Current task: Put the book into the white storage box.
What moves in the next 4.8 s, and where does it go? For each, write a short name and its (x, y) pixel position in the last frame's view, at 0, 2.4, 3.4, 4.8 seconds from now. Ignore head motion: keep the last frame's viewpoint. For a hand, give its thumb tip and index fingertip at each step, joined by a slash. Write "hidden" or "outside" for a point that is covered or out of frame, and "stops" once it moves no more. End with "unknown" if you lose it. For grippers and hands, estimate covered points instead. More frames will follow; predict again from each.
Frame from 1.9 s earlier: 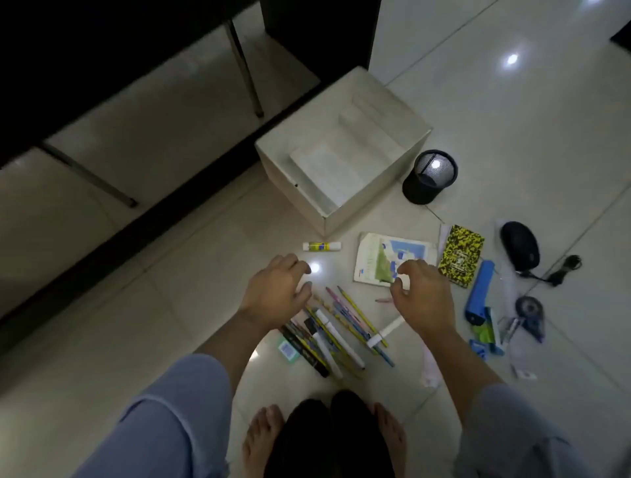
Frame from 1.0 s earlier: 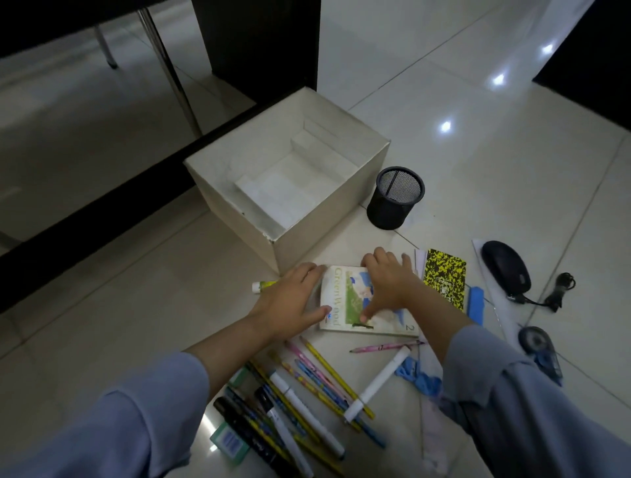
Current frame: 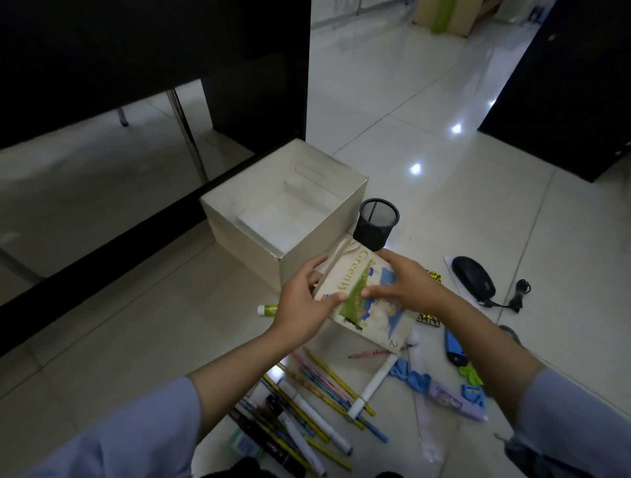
small book with illustrated cover: (368, 294) (295, 214) (297, 213) (300, 208)
left hand: (344, 292)/(328, 255) (296, 231)/(291, 234) (298, 228)/(287, 227) (322, 223)/(320, 224)
right hand: (357, 293)/(365, 266) (340, 182)/(347, 163) (339, 182)/(347, 163) (401, 263)/(401, 245)

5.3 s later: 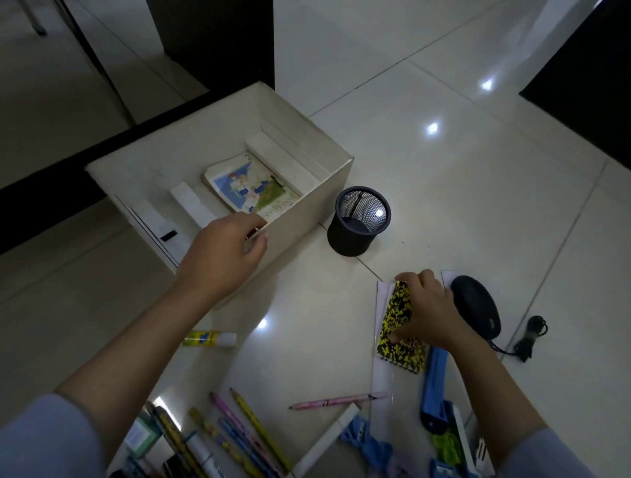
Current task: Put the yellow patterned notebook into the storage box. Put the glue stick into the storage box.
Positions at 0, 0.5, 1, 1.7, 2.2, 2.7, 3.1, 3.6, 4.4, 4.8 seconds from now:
yellow and black patterned notebook: (402, 327) (404, 331) (392, 292) (235, 173) (231, 176) (233, 178) (223, 177) (228, 176) stops
yellow glue stick: (206, 338) (206, 338) (206, 338) (206, 338) (206, 338) (206, 338) (206, 338) (206, 338) (216, 253) (200, 194)
left hand: (263, 229)/(265, 228) (266, 228)/(263, 228) (265, 225)/(265, 222) (171, 232)/(154, 186) (177, 231)/(155, 192) (175, 234)/(157, 193) (174, 231)/(157, 190) (185, 228)/(142, 185) (155, 228)/(174, 215) (170, 194)/(180, 175)
right hand: (385, 335)/(395, 276) (388, 330)/(397, 279) (378, 267)/(405, 252) (231, 136)/(242, 132) (224, 206)/(218, 175) (213, 204)/(212, 167) (214, 180)/(226, 170) (234, 329)/(231, 320) (228, 264)/(220, 242) (214, 197)/(216, 183)

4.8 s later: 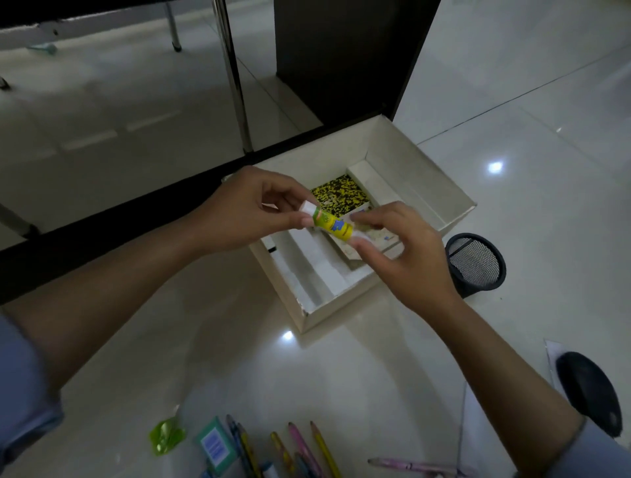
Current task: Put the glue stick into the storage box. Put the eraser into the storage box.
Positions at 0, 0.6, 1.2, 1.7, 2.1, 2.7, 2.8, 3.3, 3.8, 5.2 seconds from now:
yellow glue stick: (336, 226) (374, 209) (388, 225) (385, 222) (385, 218) (380, 219) stops
eraser in green sleeve: (217, 445) (217, 445) (217, 445) (217, 445) (217, 445) (217, 445) (217, 445) (217, 445) (217, 445) (360, 228)
left hand: (314, 223)/(322, 204) (360, 199)/(359, 188) (385, 205)/(367, 198) (401, 238)/(376, 193) (402, 240)/(377, 195) (328, 214)/(324, 193) (297, 242)/(285, 207) (294, 270)/(266, 218) (292, 270)/(267, 216) (283, 217)/(250, 175)
right hand: (352, 232)/(352, 216) (432, 185)/(443, 167) (428, 186)/(438, 174) (428, 187)/(439, 174) (429, 187)/(441, 171) (440, 180)/(446, 173) (446, 183)/(451, 175) (411, 325)/(410, 311) (240, 463)/(223, 409) (362, 230)/(354, 215)

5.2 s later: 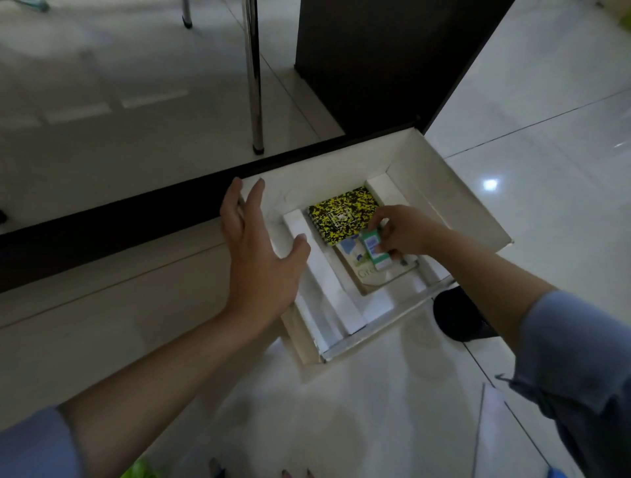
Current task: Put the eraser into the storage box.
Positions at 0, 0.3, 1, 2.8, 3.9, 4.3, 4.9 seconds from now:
eraser in green sleeve: outside outside outside outside (276, 412) (330, 307) (383, 246)
right hand: (378, 250)/(370, 233) (383, 269)/(360, 232) (385, 269)/(363, 228) unknown

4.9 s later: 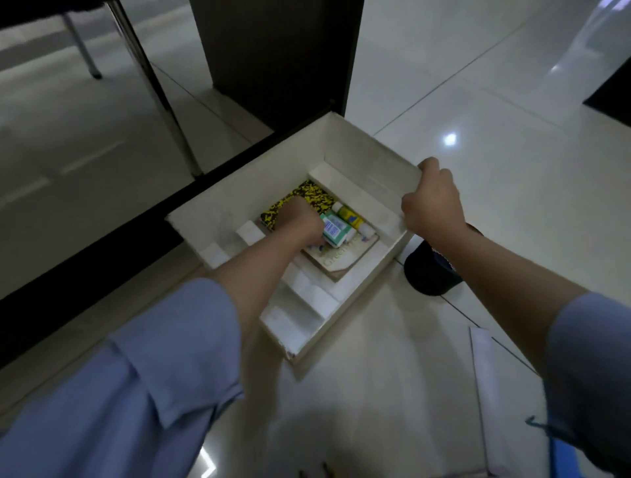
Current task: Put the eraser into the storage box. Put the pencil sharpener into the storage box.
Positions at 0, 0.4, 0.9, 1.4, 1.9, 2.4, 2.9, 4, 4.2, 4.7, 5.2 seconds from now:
blue pencil sharpener: outside outside outside outside outside outside outside (460, 349) (352, 245) (314, 246) (308, 245)
left hand: (318, 223)/(314, 221) (325, 234)/(313, 229) (345, 253)/(319, 217) (362, 243)/(327, 208) (354, 239)/(330, 204) (327, 273)/(316, 260) (326, 326)/(331, 302) (246, 257)/(226, 221) (242, 260)/(210, 212) (236, 257)/(202, 204) (237, 257)/(201, 206)
right hand: (416, 197)/(420, 174) (413, 195)/(420, 171) (412, 195)/(418, 172) (413, 195)/(418, 170) (410, 195)/(415, 173) (432, 189)/(445, 177) (467, 410)/(458, 412) (456, 370)/(450, 327) (358, 258)/(343, 227) (321, 250)/(307, 237) (314, 245)/(303, 236)

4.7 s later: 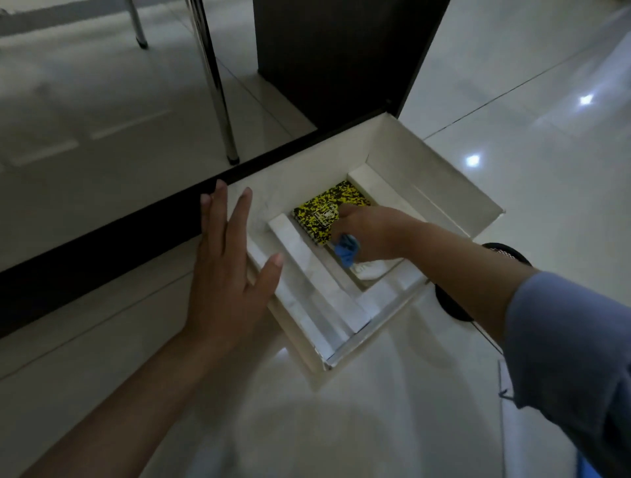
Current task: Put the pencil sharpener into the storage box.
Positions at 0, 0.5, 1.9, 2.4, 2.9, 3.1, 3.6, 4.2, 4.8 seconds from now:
blue pencil sharpener: hidden hidden outside (464, 325) (396, 217) (381, 222) (359, 261) stops
left hand: (277, 251)/(248, 189) (278, 250)/(247, 190) (394, 357)/(404, 300) (421, 278)/(432, 254) (393, 218)/(399, 202) (376, 218)/(379, 211) (362, 249)/(354, 241) (356, 262)/(359, 251) (358, 240)/(361, 222)
right hand: (353, 255)/(340, 239) (346, 249)/(336, 237) outside (459, 329)/(449, 277) (406, 204)/(402, 182) (450, 189)/(461, 170) (445, 191)/(461, 169) (445, 189)/(460, 167) (449, 187)/(461, 166)

